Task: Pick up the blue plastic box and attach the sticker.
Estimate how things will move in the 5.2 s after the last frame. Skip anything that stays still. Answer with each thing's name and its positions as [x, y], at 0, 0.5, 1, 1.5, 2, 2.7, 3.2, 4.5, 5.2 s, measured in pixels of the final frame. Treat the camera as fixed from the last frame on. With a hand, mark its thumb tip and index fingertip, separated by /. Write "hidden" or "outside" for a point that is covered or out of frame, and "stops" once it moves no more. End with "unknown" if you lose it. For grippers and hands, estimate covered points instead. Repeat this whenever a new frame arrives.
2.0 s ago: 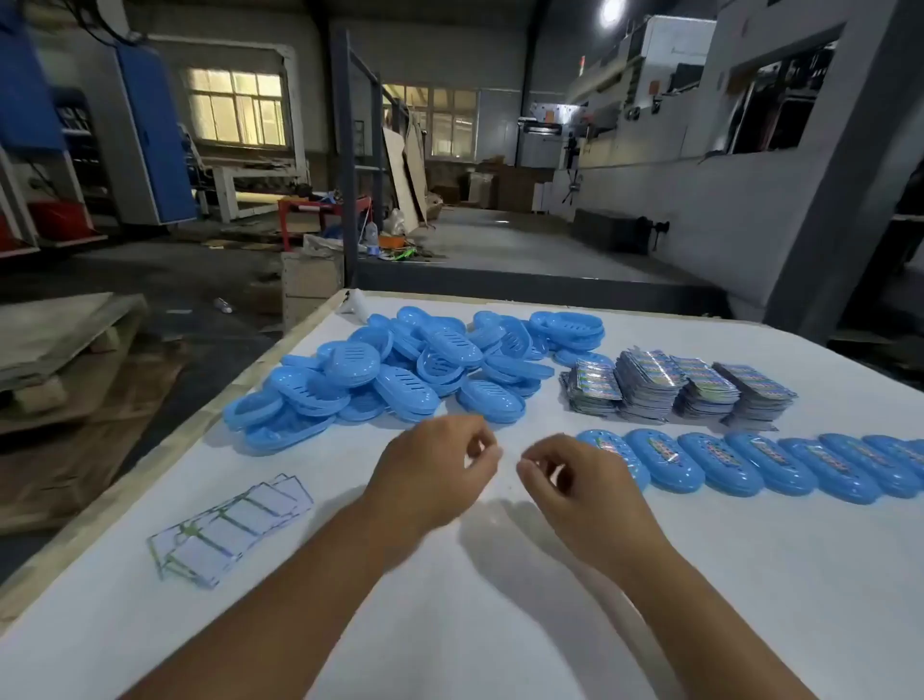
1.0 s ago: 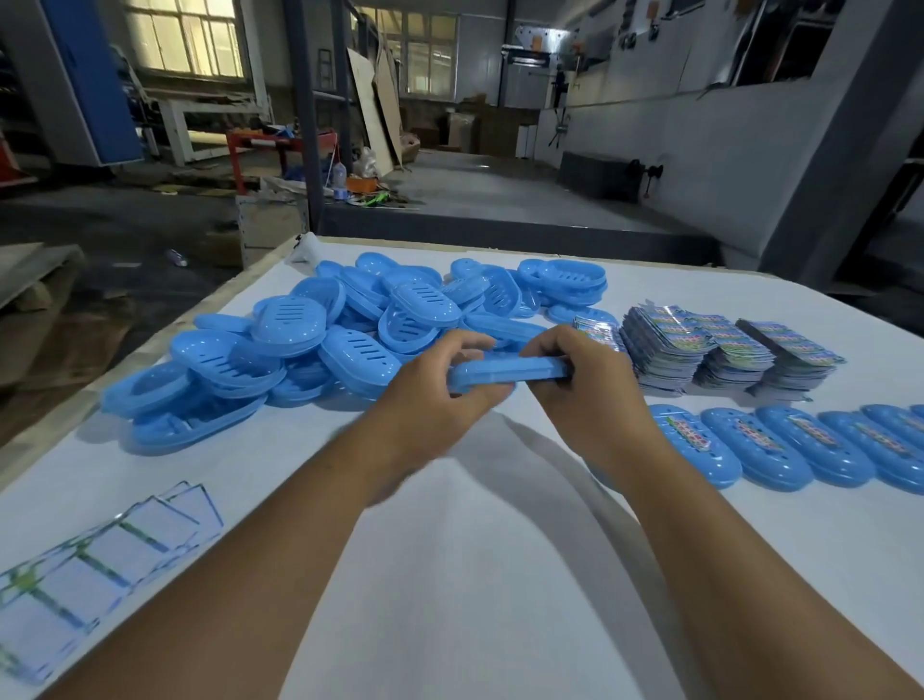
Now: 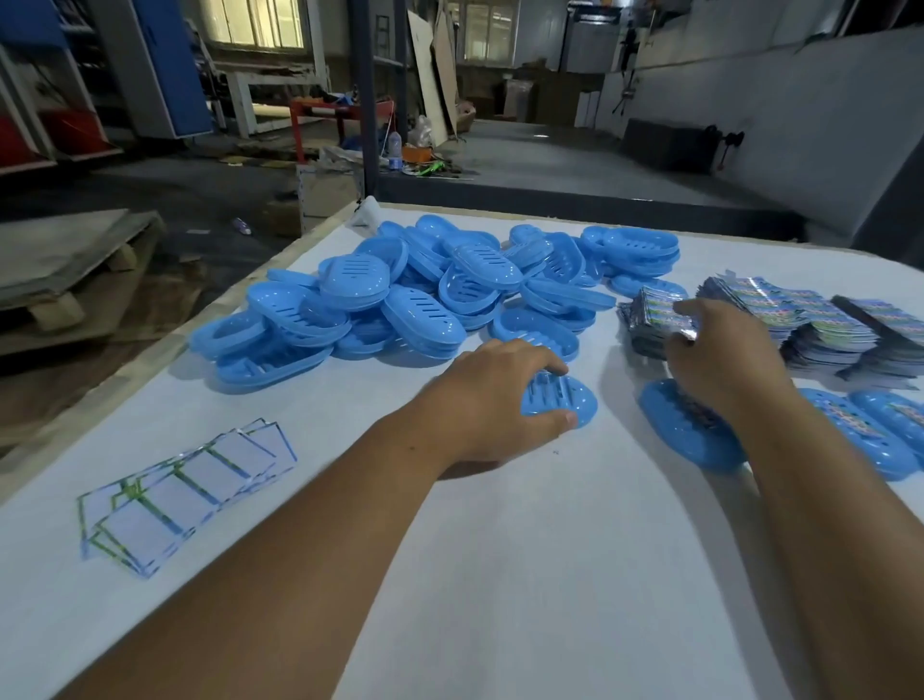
sheet of colorful stickers: [664, 312] [665, 305] [669, 310] [539, 344] [563, 359] [569, 366] [503, 359] [408, 447] [408, 447]
small colorful sticker: hidden hidden hidden [531, 303] [560, 317] [565, 321] [589, 295] [534, 319] [527, 334]
left hand: [574, 417]/[564, 369] [578, 413]/[570, 370] [560, 326]/[545, 358] [537, 312]/[534, 325] [524, 312]/[528, 337] [542, 315]/[547, 334] [479, 298]/[470, 329] [508, 299]/[511, 347] [501, 334]/[486, 352]
right hand: [683, 339]/[677, 312] [690, 340]/[668, 339] [646, 298]/[643, 297] [541, 320]/[563, 319] [581, 320]/[605, 319] [558, 315]/[561, 339] [591, 304]/[593, 313] [549, 326]/[582, 329] [576, 326]/[578, 343]

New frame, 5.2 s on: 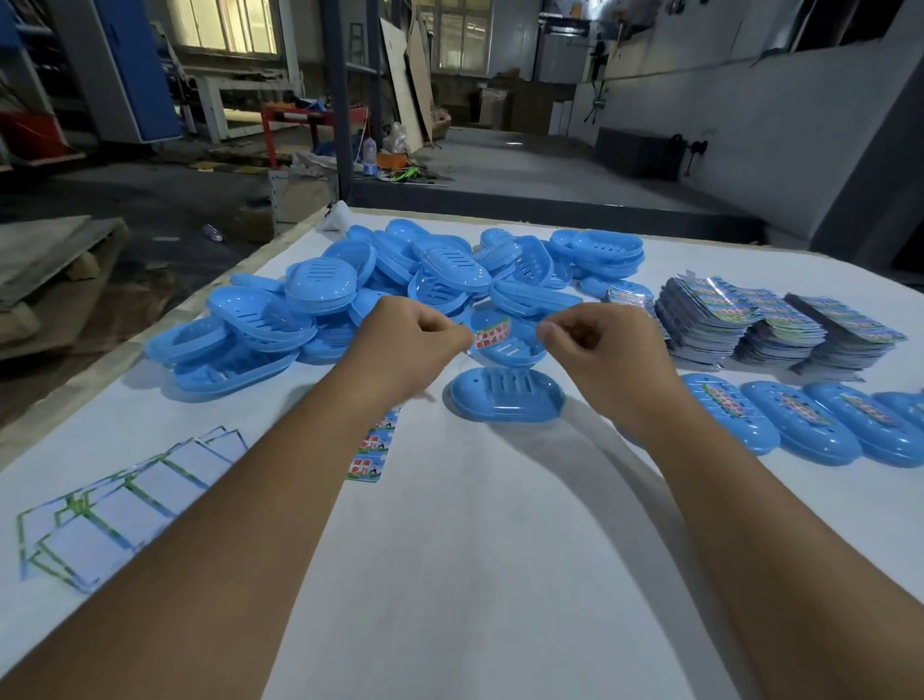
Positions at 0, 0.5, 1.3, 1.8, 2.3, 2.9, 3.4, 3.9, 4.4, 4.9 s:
blue plastic soap box: [504, 395] [504, 395] [504, 395] [504, 395] [504, 395] [504, 395] [547, 396] [600, 388] hidden hidden
blue plastic soap box: [510, 342] [510, 342] [510, 342] [510, 342] [510, 342] [510, 342] [510, 342] [510, 342] [510, 342] [492, 364]
small colorful sticker: [492, 335] [505, 353] [511, 378] [511, 380] [509, 379] [507, 378] [553, 388] hidden hidden hidden
left hand: [467, 335]/[453, 353] [481, 347]/[477, 362] [505, 371]/[478, 385] [509, 369]/[480, 379] [501, 360]/[477, 359] [455, 324]/[458, 338] [461, 328]/[459, 336] [467, 331]/[458, 347] [462, 340]/[455, 353] [464, 363]/[476, 324]
right hand: [540, 326]/[543, 343] [527, 350]/[545, 372] [508, 375]/[545, 389] [509, 378]/[537, 394] [512, 368]/[545, 386] [536, 339]/[545, 342] [513, 405]/[538, 369] [584, 385]/[617, 355] [562, 369]/[559, 331] [529, 367]/[521, 366]

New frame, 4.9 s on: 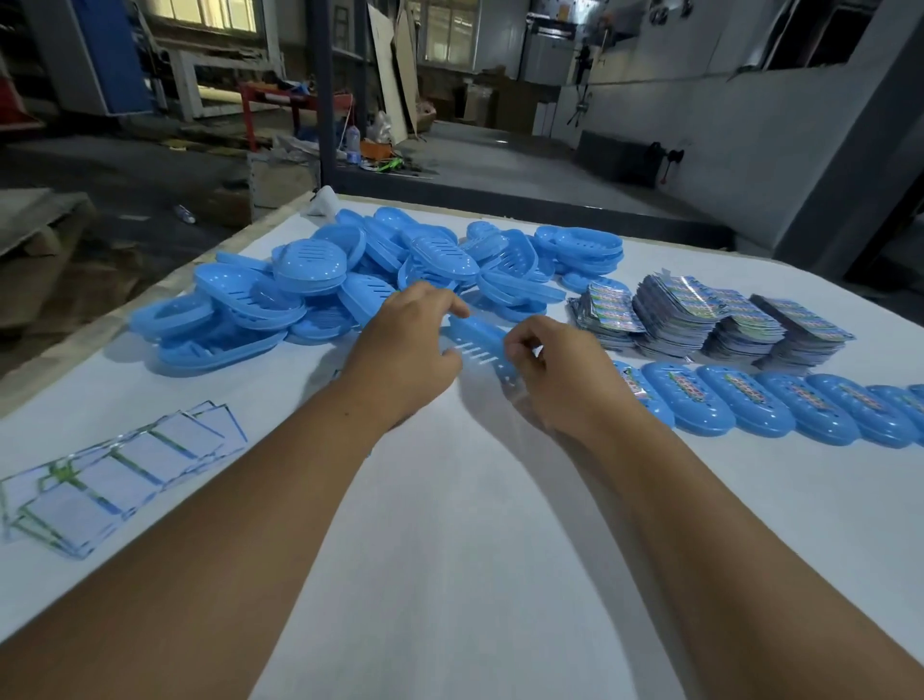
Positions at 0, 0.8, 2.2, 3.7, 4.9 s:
blue plastic soap box: [481, 348] [498, 382] [494, 389] stops
sheet of colorful stickers: hidden hidden [350, 423] [502, 350] [414, 374]
small colorful sticker: hidden hidden [354, 403] [500, 332] [521, 337]
small colorful sticker: hidden hidden [350, 424] [498, 361] [410, 378]
left hand: [453, 347]/[465, 310] [502, 401]/[502, 345] [405, 398]/[369, 355] [478, 330]/[455, 308] [393, 339]/[381, 345]
right hand: [515, 354]/[507, 353] [556, 318]/[543, 334] [540, 310]/[529, 323] [503, 334]/[517, 343] [516, 335]/[513, 352]

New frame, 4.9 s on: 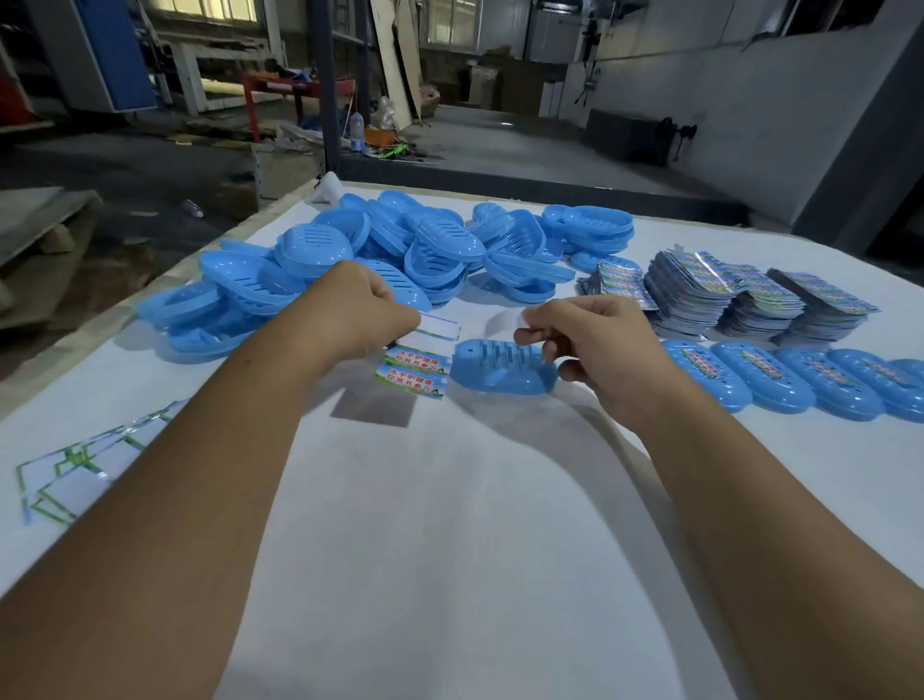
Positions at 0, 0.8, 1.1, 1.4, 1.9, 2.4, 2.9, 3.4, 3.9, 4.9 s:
sheet of colorful stickers: [420, 354] [377, 383] stops
small colorful sticker: [528, 315] [513, 323] [512, 325] [507, 319] [507, 318] [507, 343] [505, 351] stops
small colorful sticker: [417, 359] [382, 388] stops
left hand: [399, 321]/[388, 327] [483, 306]/[471, 323] [513, 321]/[508, 333] [508, 312]/[502, 326] [495, 307]/[488, 322] [500, 336]/[483, 347] [504, 346]/[481, 358] [502, 346]/[477, 361] [501, 336]/[471, 345] [465, 292]/[453, 304]
right hand: [524, 313]/[520, 330] [523, 318]/[522, 336] [519, 318]/[523, 340] [510, 308]/[511, 331] [524, 310]/[527, 335] [517, 335]/[538, 357] [505, 342]/[532, 368] [510, 348]/[534, 369] [517, 340]/[542, 359] [485, 383]/[470, 329]

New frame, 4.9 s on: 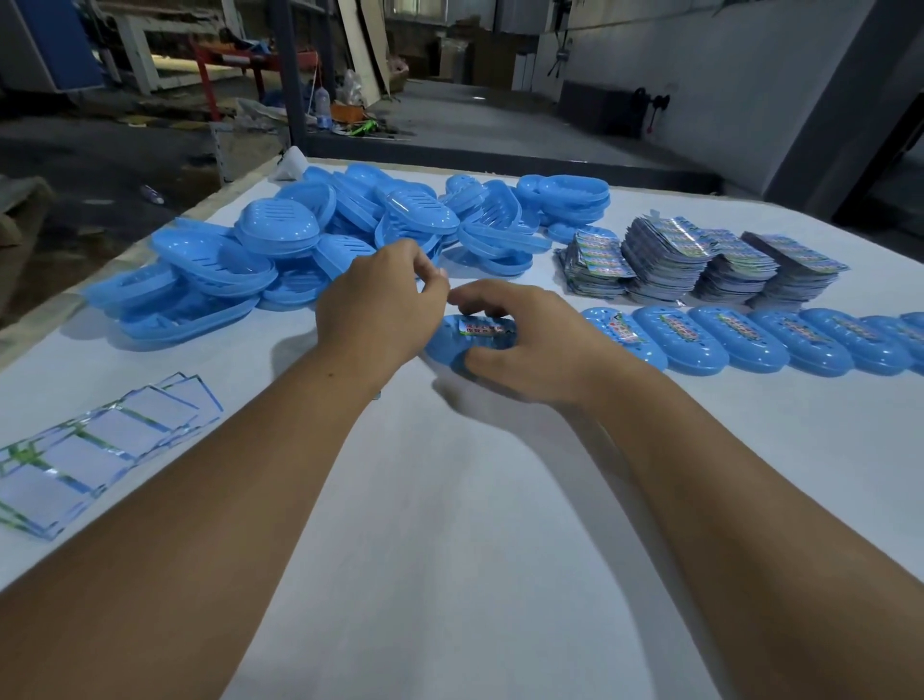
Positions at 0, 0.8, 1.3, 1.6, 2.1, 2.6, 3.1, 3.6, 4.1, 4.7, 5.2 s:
blue plastic soap box: [344, 255] [344, 255] [344, 255] [344, 255] [368, 265] [371, 264] [370, 243] [370, 239] [369, 234] [475, 243] [509, 313]
blue plastic soap box: hidden hidden hidden [384, 288] [384, 288] [384, 288] [381, 262] [382, 258] [402, 312] stops
left hand: [438, 264]/[427, 277] [438, 281]/[429, 294] [433, 282]/[424, 294] [336, 283]/[360, 234] [389, 282]/[375, 242] [387, 277]/[375, 246] [366, 233]/[364, 221] [364, 227]/[358, 223] [336, 187]/[337, 182] [416, 221]/[442, 201] [421, 338]/[438, 295]
right hand: [462, 356]/[445, 302] [560, 325]/[569, 284] [553, 307]/[551, 274] [528, 300]/[524, 282] [523, 299]/[522, 282] [522, 297]/[521, 281] [520, 298]/[520, 282] [508, 294]/[501, 280] [495, 294]/[488, 281] [491, 245]/[487, 219] [502, 317]/[497, 273]

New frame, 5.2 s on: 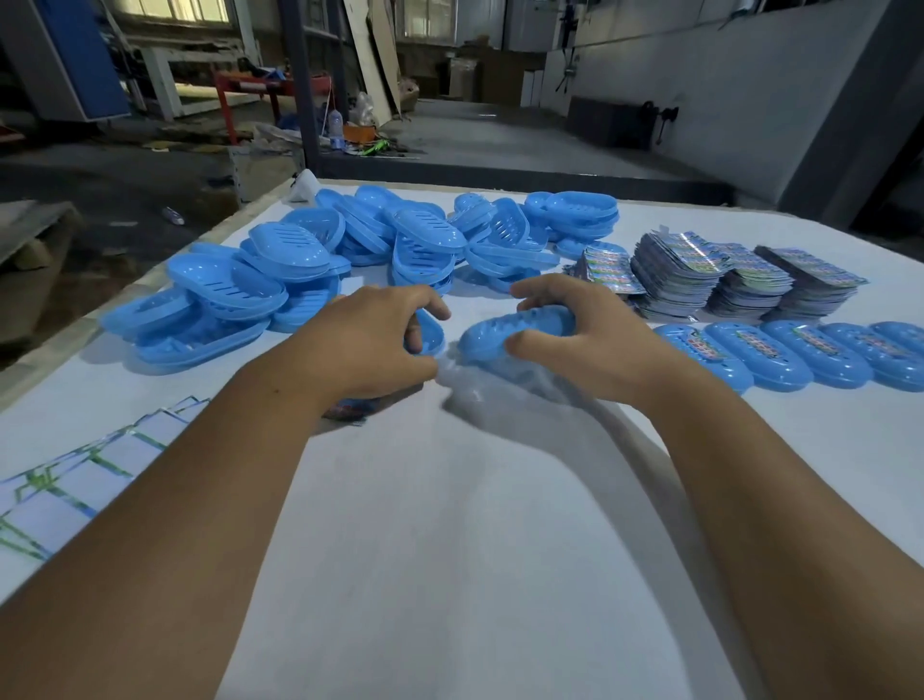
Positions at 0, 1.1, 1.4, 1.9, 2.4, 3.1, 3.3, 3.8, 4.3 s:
blue plastic soap box: [517, 335] [485, 352] stops
sheet of colorful stickers: [351, 408] [357, 395] [377, 378] [465, 295] [469, 285] [458, 297] [423, 298] [394, 384] [380, 399]
small colorful sticker: hidden [363, 394] [386, 380] [473, 311] [479, 301] [482, 305] [503, 294] [500, 293] [481, 307]
left hand: [430, 359]/[446, 316] [383, 353]/[381, 312] [416, 327]/[408, 286] [436, 276]/[420, 250] [461, 298]/[448, 250] [436, 294]/[428, 263] [405, 287]/[403, 272] [369, 361]/[362, 375] [476, 296]/[467, 314]
right hand: [510, 339]/[505, 294] [471, 361]/[478, 318] [472, 331]/[478, 306] [488, 304]/[498, 267] [486, 296]/[510, 293] [497, 297]/[497, 313] [511, 293]/[513, 313] [516, 289]/[523, 311] [501, 304]/[514, 329]

